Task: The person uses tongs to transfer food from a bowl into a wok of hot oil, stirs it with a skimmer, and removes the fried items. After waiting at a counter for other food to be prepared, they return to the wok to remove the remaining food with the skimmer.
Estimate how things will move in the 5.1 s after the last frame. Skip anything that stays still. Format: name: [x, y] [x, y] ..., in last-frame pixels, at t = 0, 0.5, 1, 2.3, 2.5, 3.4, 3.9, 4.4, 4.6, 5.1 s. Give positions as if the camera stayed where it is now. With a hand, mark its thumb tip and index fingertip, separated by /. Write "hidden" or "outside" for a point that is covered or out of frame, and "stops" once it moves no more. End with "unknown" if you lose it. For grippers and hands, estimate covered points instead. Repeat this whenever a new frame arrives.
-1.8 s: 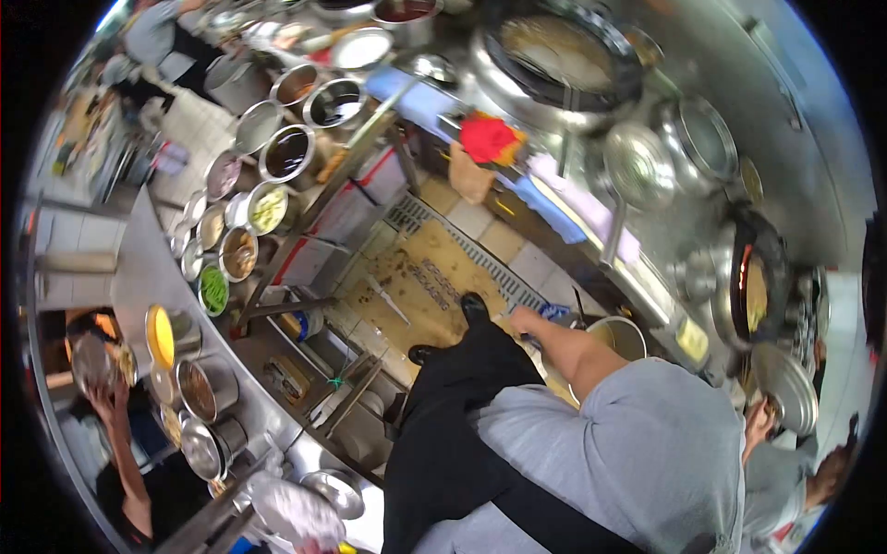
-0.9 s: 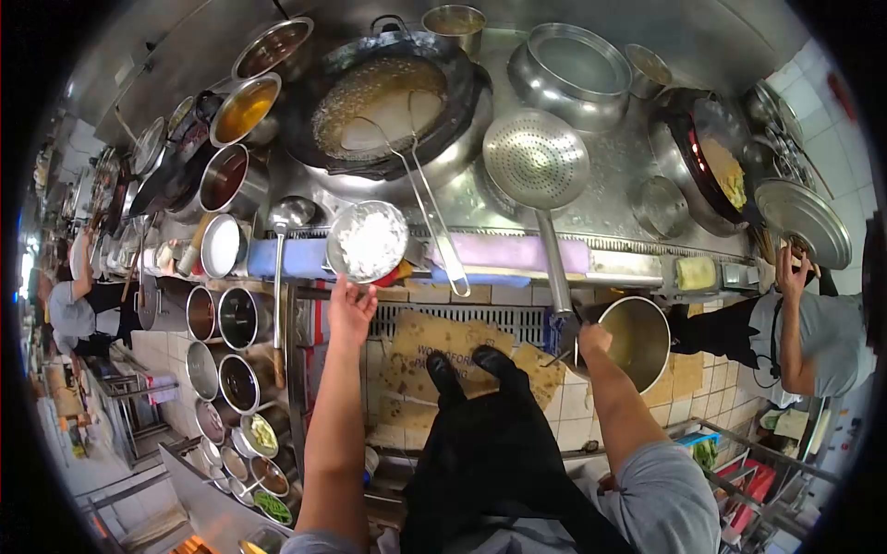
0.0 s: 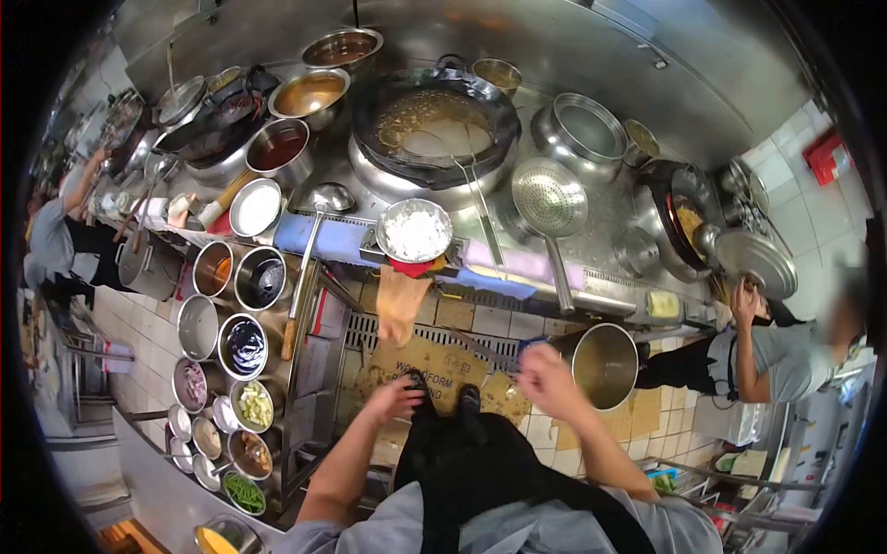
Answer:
small steel bowl of floured food strips: [414, 231] [414, 231] [413, 232] [364, 210] [369, 206] [358, 204] [324, 223] [342, 200] [353, 185] [356, 207]
long metal tongs: [485, 352] [404, 368] [506, 216] [483, 159] [448, 165] [491, 11] [387, 100] [416, 81] [466, 11] [478, 59]
left hand: [402, 377]/[404, 379] [428, 357]/[443, 352] [401, 249]/[400, 253] [350, 232]/[347, 229] [361, 231]/[357, 230] [344, 232]/[342, 226] [321, 247]/[318, 246] [335, 222]/[332, 223] [343, 210]/[339, 209] [341, 231]/[339, 234]
right hand: [527, 374]/[532, 371] [491, 400]/[489, 378] [579, 234]/[570, 197] [542, 162]/[522, 127] [513, 155]/[495, 128] [573, 33]/[569, 12] [464, 95]/[461, 74] [514, 74]/[497, 50] [571, 32]/[558, 3] [527, 72]/[527, 58]

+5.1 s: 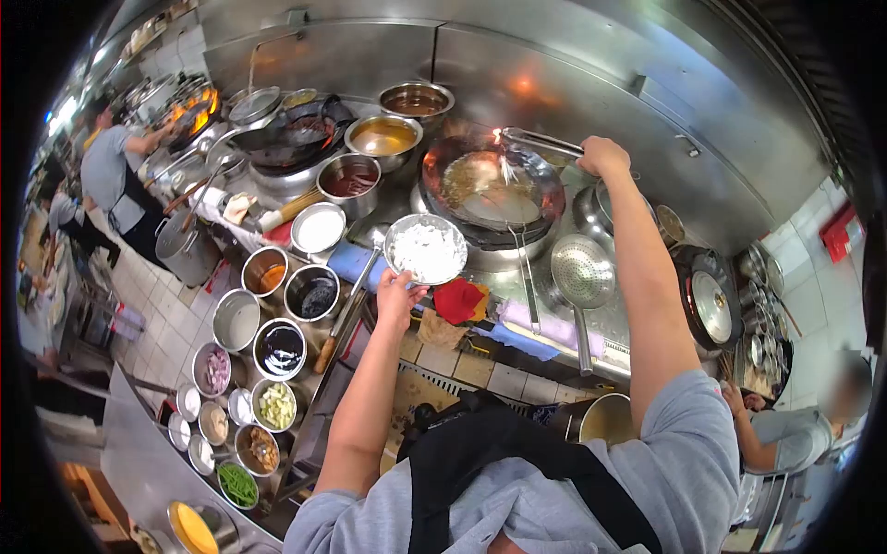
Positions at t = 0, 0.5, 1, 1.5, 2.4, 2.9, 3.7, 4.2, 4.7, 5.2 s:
small steel bowl of floured food strips: [425, 249] [416, 253] [427, 221] [421, 233] [416, 240] [409, 235] [417, 225] [401, 227] [413, 219] [429, 218]
long metal tongs: [546, 143] [483, 212] [555, 113] [514, 139] [529, 145] [507, 139] [555, 113] [517, 126] [520, 168] [585, 126]
left hand: [408, 267]/[406, 269] [399, 272]/[398, 272] [414, 241]/[411, 236] [405, 254]/[402, 252] [397, 253]/[394, 251] [389, 251]/[386, 254] [402, 240]/[395, 246] [388, 247]/[382, 252] [399, 236]/[393, 239] [412, 234]/[409, 235]
right hand: [584, 160]/[584, 147] [534, 209]/[523, 192] [629, 144]/[623, 116] [561, 152]/[565, 137] [595, 163]/[585, 139] [563, 157]/[561, 139] [611, 137]/[607, 113] [571, 139]/[570, 127] [582, 170]/[571, 155] [631, 148]/[632, 131]

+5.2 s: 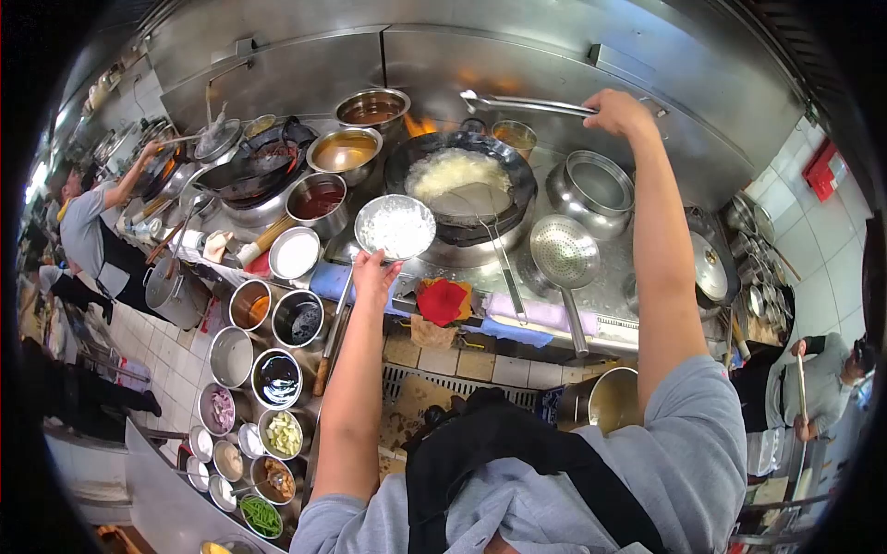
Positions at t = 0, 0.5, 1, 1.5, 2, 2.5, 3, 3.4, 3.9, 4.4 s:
small steel bowl of floured food strips: [395, 227] [375, 230] [393, 227] [390, 223] [358, 253] [341, 245] [378, 220] [387, 225] [370, 235] [368, 231]
long metal tongs: [536, 105] [469, 129] [468, 143] [523, 48] [480, 108] [456, 102] [452, 181] [523, 106] [517, 128] [406, 200]
left hand: [381, 245]/[378, 247] [362, 248]/[357, 253] [378, 243]/[373, 249] [378, 241]/[372, 245] [345, 271]/[341, 275] [330, 268]/[326, 271] [372, 241]/[368, 247] [379, 242]/[374, 245] [353, 256]/[350, 262] [354, 254]/[350, 263]
right hand: [588, 119]/[586, 102] [528, 122]/[525, 109] [537, 127]/[519, 109] [586, 63]/[581, 40] [519, 108]/[517, 101] [519, 100]/[515, 87] [515, 163]/[503, 154] [585, 126]/[580, 105] [559, 136]/[563, 127] [474, 170]/[459, 162]

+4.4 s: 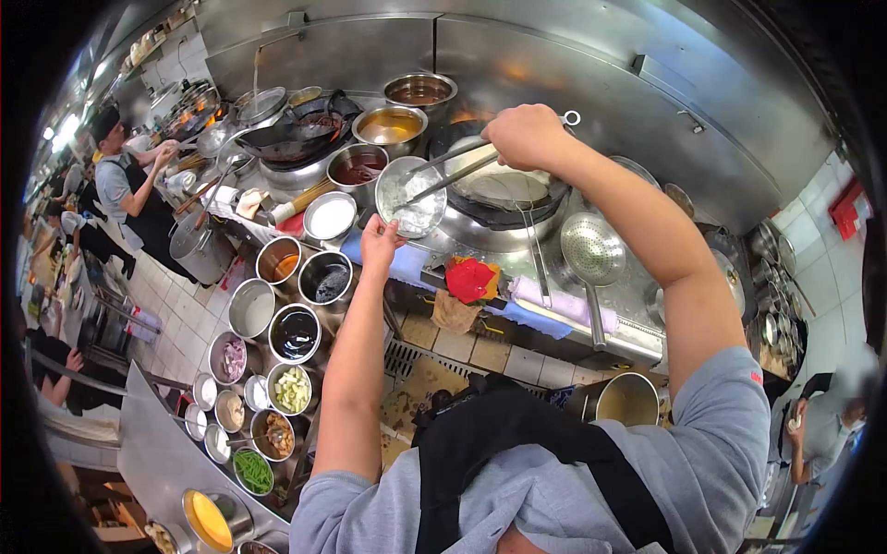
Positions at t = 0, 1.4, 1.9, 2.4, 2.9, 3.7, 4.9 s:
small steel bowl of floured food strips: [410, 197] [382, 206] [385, 206] [413, 180] [427, 173] [401, 208] [428, 187]
long metal tongs: [455, 166] [512, 131] [463, 162] [506, 116] [509, 149] [589, 83] [515, 144]
left hand: [393, 217]/[388, 225] [369, 221]/[364, 224] [367, 221]/[363, 229] [401, 196]/[399, 202] [416, 199]/[416, 200] [392, 226]/[390, 225] [411, 202]/[406, 210]
right hand: [521, 146]/[507, 138] [557, 139]/[560, 127] [520, 149]/[512, 135] [569, 129]/[560, 108] [563, 152]/[555, 132] [637, 105]/[637, 90] [573, 153]/[564, 130]

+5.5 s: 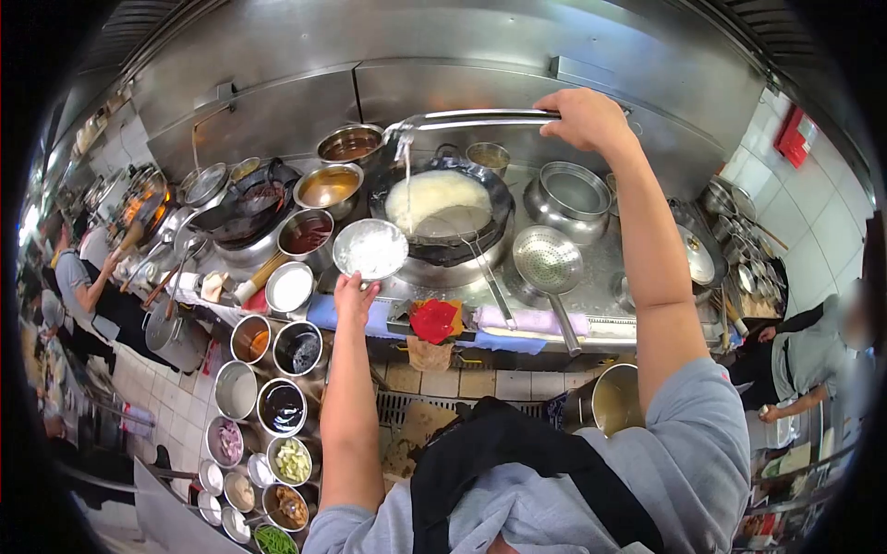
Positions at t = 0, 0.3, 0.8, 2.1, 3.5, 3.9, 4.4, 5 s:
small steel bowl of floured food strips: [370, 249] [355, 264] [340, 260] [365, 234] [342, 262] [352, 246] [344, 271] [335, 269]
long metal tongs: [485, 119] [510, 122] [420, 195] [431, 176] [430, 139] [404, 223] [435, 134] [448, 94]
left hand: [359, 268]/[358, 269] [343, 281]/[341, 287] [334, 277]/[332, 288] [358, 252]/[357, 256] [336, 284]/[336, 284] [350, 270]/[349, 281] [338, 290]/[336, 290] [328, 293]/[326, 292]
right hand: [552, 128]/[544, 109] [560, 127]/[560, 113] [470, 175]/[460, 157] [480, 167]/[473, 148] [484, 141]/[481, 125] [460, 196]/[450, 186] [499, 138]/[489, 117] [496, 103]/[497, 89]

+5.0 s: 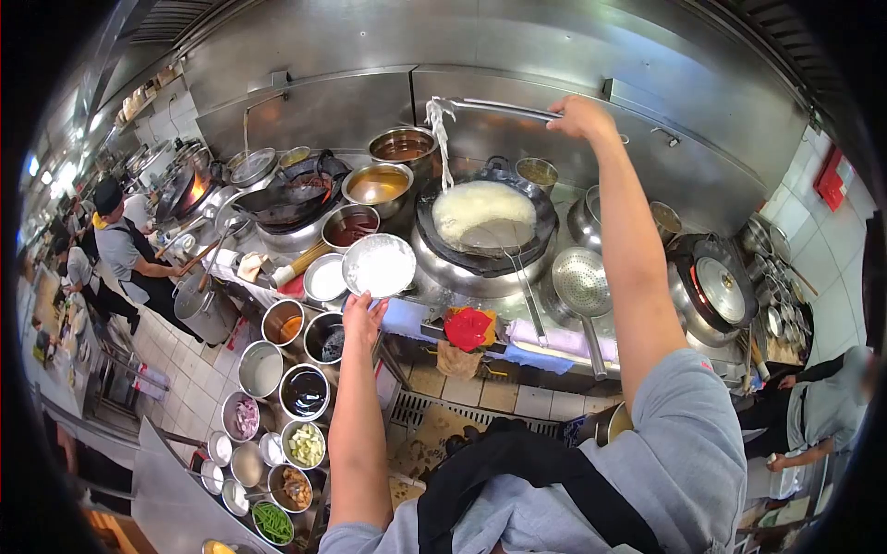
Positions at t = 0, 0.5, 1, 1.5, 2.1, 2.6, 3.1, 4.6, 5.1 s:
small steel bowl of floured food strips: [378, 266] [370, 283] [421, 237] [442, 228] [438, 257] [420, 436] outside hidden hidden
long metal tongs: [506, 109] [498, 139] [480, 217] [517, 211] [549, 161] [540, 174] [395, 402] [395, 408] [407, 370]
left hand: [368, 288]/[367, 287] [358, 302]/[356, 300] [408, 261]/[408, 266] [436, 247]/[433, 255] [435, 275]/[433, 281] [423, 466]/[418, 461] outside outside unknown
right hand: [552, 123]/[553, 109] [535, 155]/[542, 146] [536, 196]/[529, 193] [565, 201]/[559, 196] [589, 174]/[585, 162] [567, 221]/[563, 211] [426, 418]/[422, 427] [432, 426]/[422, 425] [449, 394]/[450, 397]

